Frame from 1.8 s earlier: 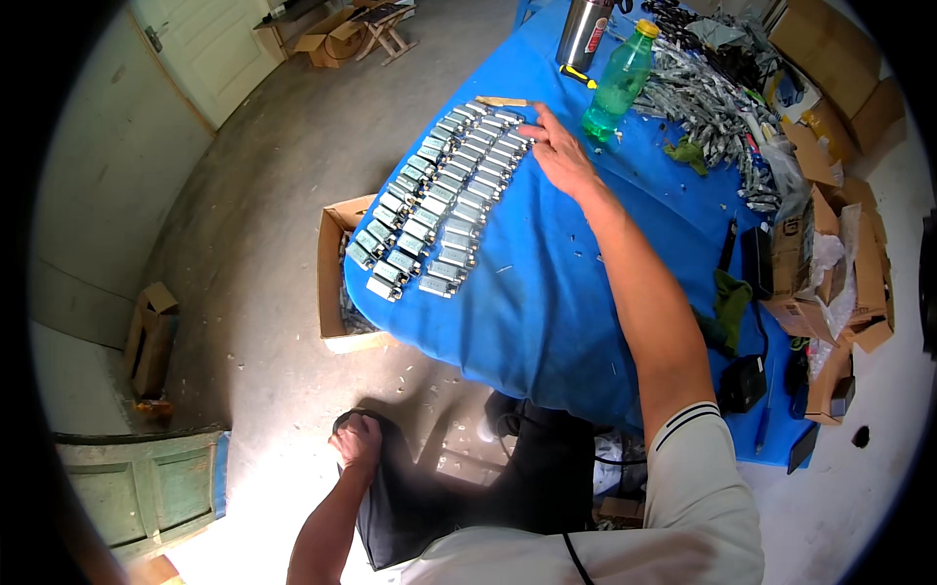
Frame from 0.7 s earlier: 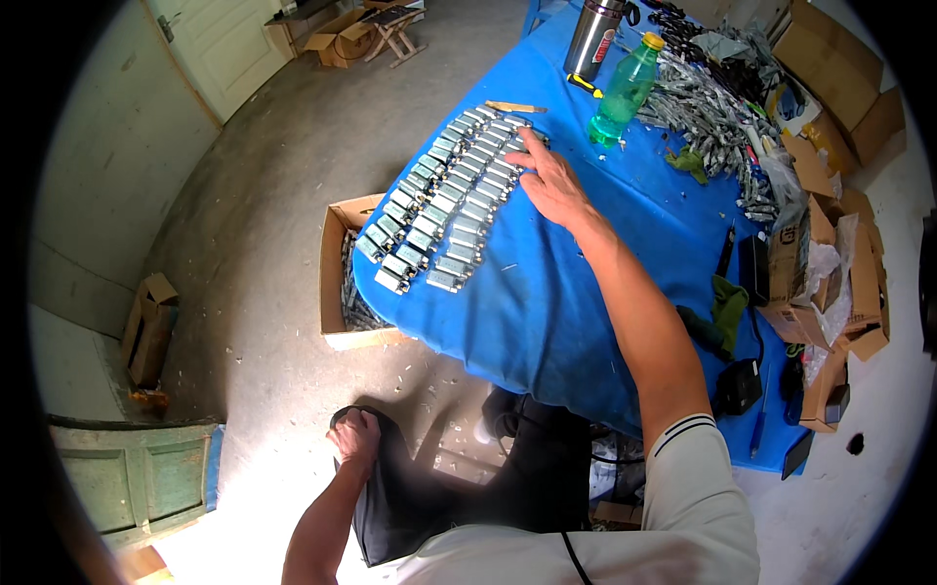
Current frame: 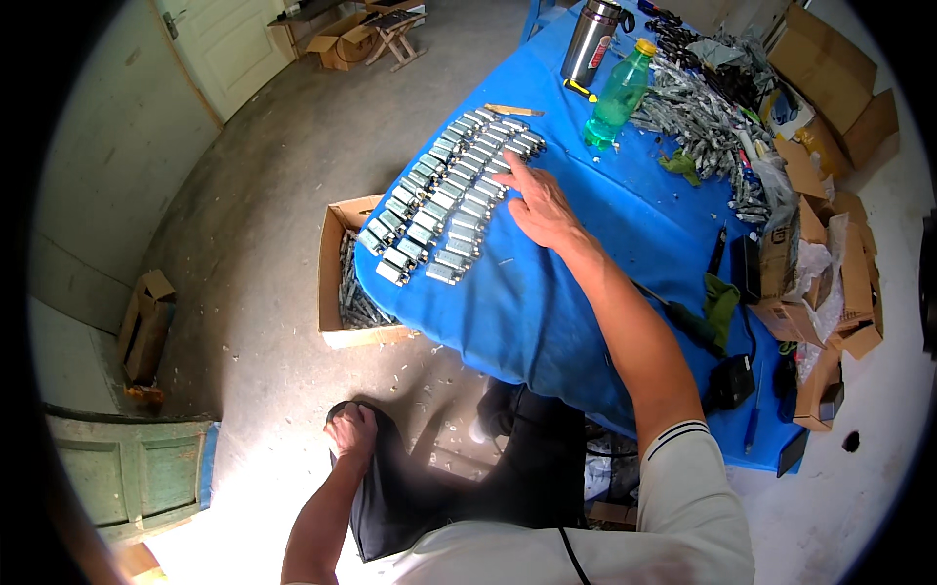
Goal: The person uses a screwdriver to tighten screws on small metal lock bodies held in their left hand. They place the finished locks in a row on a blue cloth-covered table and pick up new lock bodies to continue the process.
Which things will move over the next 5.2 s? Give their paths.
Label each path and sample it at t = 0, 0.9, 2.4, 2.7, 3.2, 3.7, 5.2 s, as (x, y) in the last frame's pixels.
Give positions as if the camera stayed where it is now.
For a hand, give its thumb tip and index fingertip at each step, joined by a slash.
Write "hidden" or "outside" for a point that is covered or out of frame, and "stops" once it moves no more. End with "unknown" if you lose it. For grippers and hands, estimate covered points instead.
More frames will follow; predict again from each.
left hand: (360, 408)/(359, 418) (359, 408)/(357, 416) (351, 393)/(345, 399) (361, 401)/(350, 404) (460, 454)/(448, 455) (495, 440)/(490, 430) (510, 428)/(502, 435)

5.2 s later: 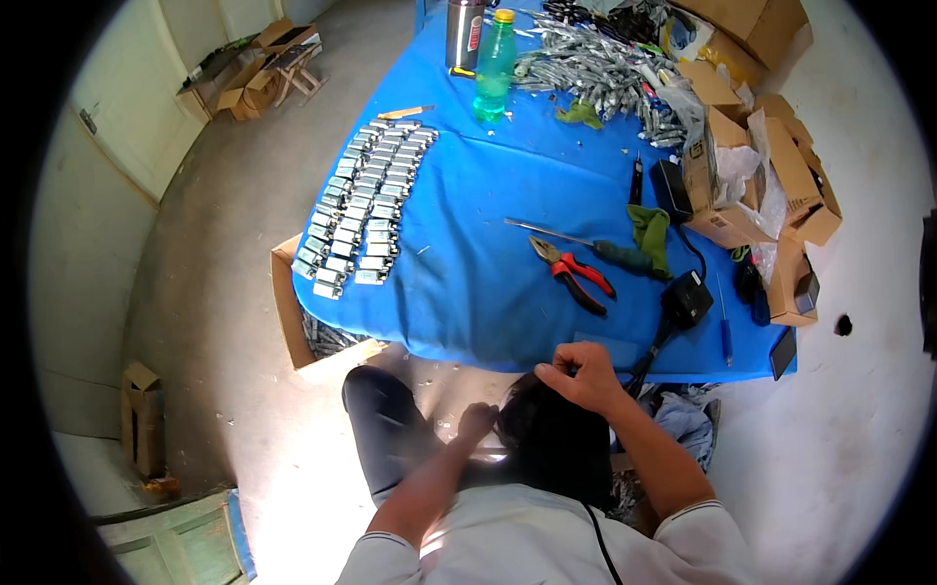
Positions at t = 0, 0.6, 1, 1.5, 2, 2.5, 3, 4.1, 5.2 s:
small silver metal lock body: hidden hidden hidden hidden hidden (614, 132) (530, 320) (497, 494) (504, 482)
left hand: (493, 409)/(488, 418) (493, 401)/(484, 410) (504, 345)/(493, 369) (526, 275)/(516, 298) (524, 285)/(515, 306) (526, 276)/(519, 299) (509, 336)/(525, 368) (471, 486)/(492, 518) (482, 483)/(494, 502)
right hand: (541, 374)/(563, 377) (532, 371)/(550, 373) (532, 375)/(546, 370) (627, 141)/(625, 144) (603, 128)/(608, 130) (633, 143)/(631, 150) (556, 381)/(548, 381) (517, 467)/(489, 470) (524, 457)/(510, 457)

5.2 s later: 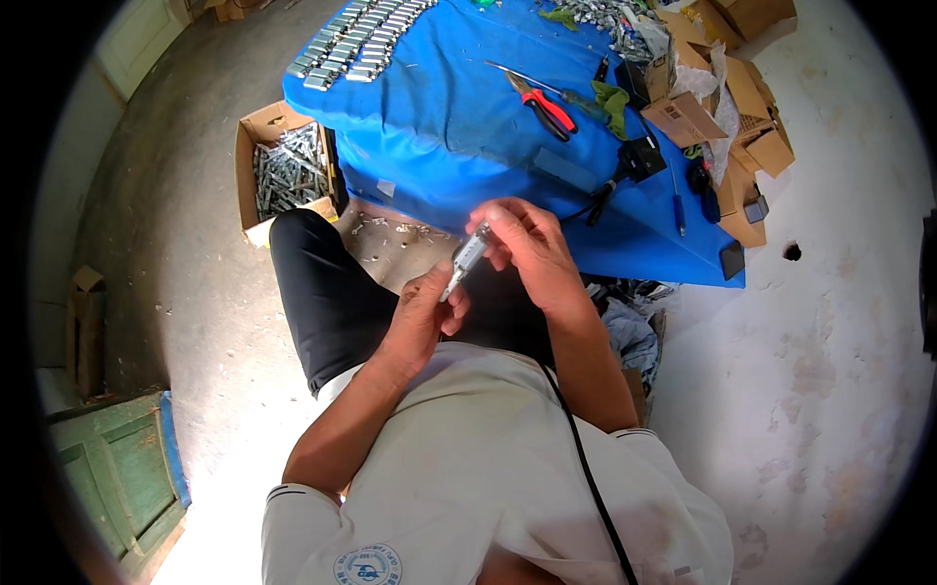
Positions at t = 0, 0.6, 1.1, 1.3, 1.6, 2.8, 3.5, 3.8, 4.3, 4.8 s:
small silver metal lock body: (467, 257) (473, 257) (473, 260) (472, 259) (470, 257) (471, 256) (469, 256) (470, 254) (486, 195) (481, 162)
left hand: (442, 261)/(452, 300) (446, 260)/(457, 296) (442, 264)/(457, 301) (443, 265)/(456, 302) (442, 266)/(456, 304) (450, 272)/(462, 308) (448, 272)/(462, 309) (446, 268)/(460, 304) (458, 202)/(465, 236) (459, 171)/(468, 199)
right hand: (494, 211)/(477, 222) (500, 216)/(482, 221) (506, 215)/(486, 219) (505, 213)/(485, 213) (503, 212)/(480, 210) (495, 209)/(478, 204) (491, 208)/(478, 203) (487, 208)/(480, 208) (508, 153)/(502, 160) (578, 138)/(581, 133)

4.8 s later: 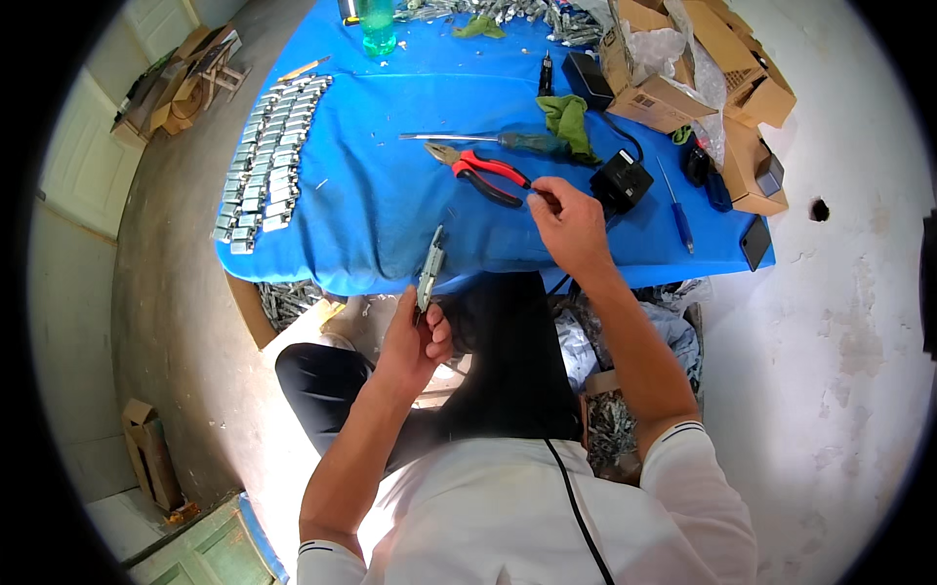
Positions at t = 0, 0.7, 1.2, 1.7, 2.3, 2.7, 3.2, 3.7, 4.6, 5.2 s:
small silver metal lock body: (430, 269) (435, 258) (431, 256) (431, 251) (427, 252) (424, 250) (424, 251) (427, 250) (434, 247) (425, 248)
long screwdriver with dark green handle: (495, 137) (510, 124) (562, 264) (551, 292) (543, 295) (544, 291) (540, 290) (538, 286) (530, 279) (515, 254)
left hand: (412, 287)/(428, 319) (413, 275)/(426, 305) (413, 269)/(425, 299) (409, 266)/(425, 297) (405, 265)/(422, 303) (404, 265)/(421, 303) (403, 265)/(423, 303) (406, 265)/(425, 304) (416, 264)/(432, 300) (418, 267)/(434, 306)
right hand: (530, 199)/(534, 188) (535, 146)/(536, 123) (600, 297)/(591, 265) (586, 319)/(577, 290) (579, 323)/(570, 295) (584, 318)/(573, 292) (582, 318)/(571, 291) (580, 315)/(570, 288) (580, 308)/(564, 285) (563, 275)/(547, 259)

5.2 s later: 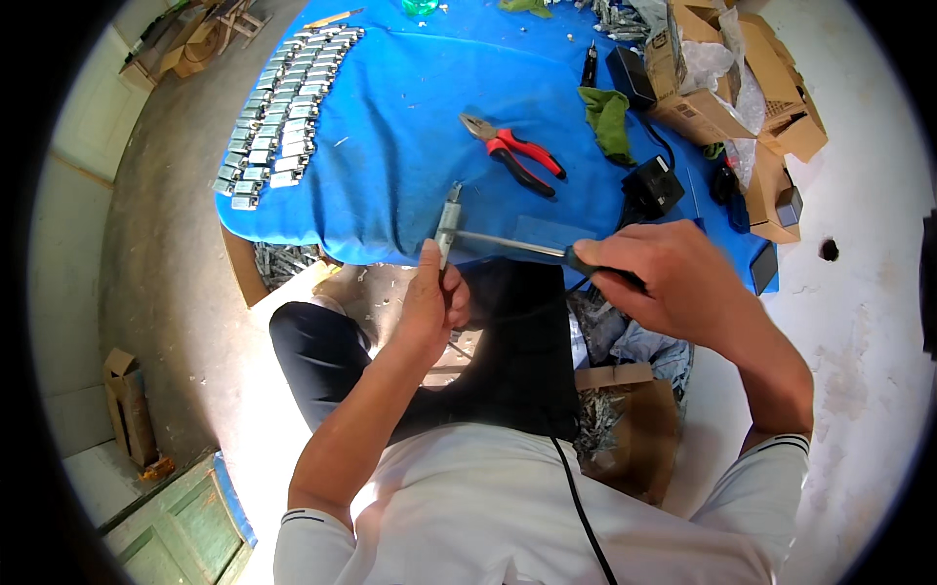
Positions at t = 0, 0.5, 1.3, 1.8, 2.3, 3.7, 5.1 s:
small silver metal lock body: (448, 225) (465, 234) (447, 231) (445, 232) (445, 232) (443, 226) (446, 223)
long screwdriver with dark green handle: (559, 253) (593, 245) (590, 270) (583, 272) (574, 273) (575, 253) (567, 270)
left hand: (438, 244)/(449, 288) (438, 248)/(453, 291) (426, 250)/(430, 296) (425, 249)/(433, 296) (424, 249)/(435, 294) (422, 241)/(430, 286) (428, 239)/(437, 286)
right hand: (603, 281)/(591, 263) (644, 282)/(630, 243) (636, 306)/(621, 280) (630, 308)/(618, 282) (622, 308)/(606, 279) (607, 295)/(602, 267) (604, 311)/(605, 276)

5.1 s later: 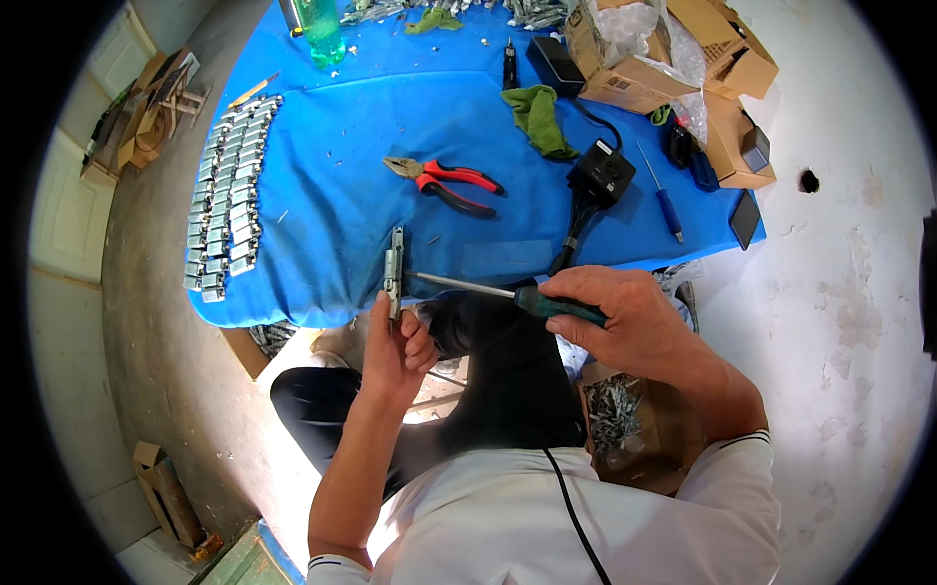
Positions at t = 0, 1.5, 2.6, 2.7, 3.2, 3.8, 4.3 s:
small silver metal lock body: (394, 272) (395, 271) (397, 263) (395, 260) (389, 262) (384, 278) (381, 292)
long screwdriver with dark green handle: (511, 295) (512, 299) (460, 268) (454, 262) (410, 253) hidden hidden
right hand: (560, 326)/(552, 291) (563, 323)/(550, 297) (518, 255)/(524, 251) (504, 243)/(499, 238) (431, 204)/(427, 199) (393, 268)/(380, 253) (448, 243)/(457, 237)

